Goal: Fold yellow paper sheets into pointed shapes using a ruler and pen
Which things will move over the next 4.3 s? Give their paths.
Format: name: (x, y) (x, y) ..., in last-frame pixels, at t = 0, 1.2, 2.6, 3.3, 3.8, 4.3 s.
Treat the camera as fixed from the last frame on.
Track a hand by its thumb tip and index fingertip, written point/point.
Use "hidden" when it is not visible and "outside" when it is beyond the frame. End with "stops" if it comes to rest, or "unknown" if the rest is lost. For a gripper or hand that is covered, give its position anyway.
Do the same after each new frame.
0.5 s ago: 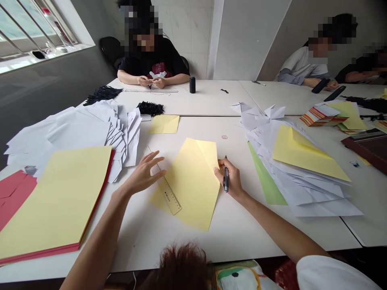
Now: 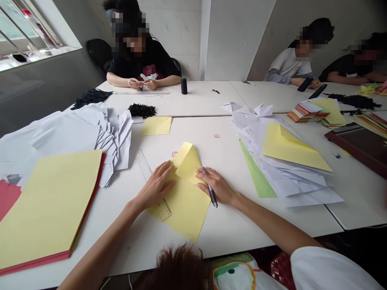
yellow paper sheet with folded corner: (185, 193) (193, 213) (194, 214) (195, 213) (194, 211) (193, 215)
black and silver pen: (210, 188) (218, 207) (242, 221) (232, 219) (243, 191) (224, 183)
left hand: (173, 181)/(176, 168) (201, 177)/(199, 163) (204, 180)/(200, 163) (201, 176)/(194, 159) (190, 170)/(182, 154) (191, 173)/(186, 155)
right hand: (200, 185)/(195, 180) (209, 202)/(201, 194) (234, 211)/(222, 210) (218, 213)/(218, 205) (224, 184)/(223, 184) (205, 186)/(209, 177)

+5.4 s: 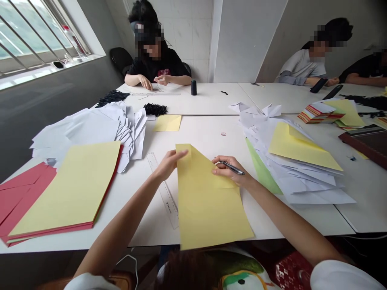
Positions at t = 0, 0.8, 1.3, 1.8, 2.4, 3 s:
yellow paper sheet with folded corner: (209, 198) (206, 208) (206, 208) (206, 209) (192, 194) (196, 197)
black and silver pen: (230, 168) (215, 164) (214, 165) (214, 165) (227, 168) (237, 171)
left hand: (185, 150)/(193, 152) (197, 160)/(194, 164) (197, 159)/(196, 161) (197, 161)/(198, 164) (173, 147)/(172, 151) (174, 150)/(173, 150)
right hand: (213, 171)/(213, 165) (200, 164)/(203, 168) (200, 165)/(203, 170) (198, 164)/(203, 169) (210, 171)/(215, 175) (222, 178)/(226, 181)

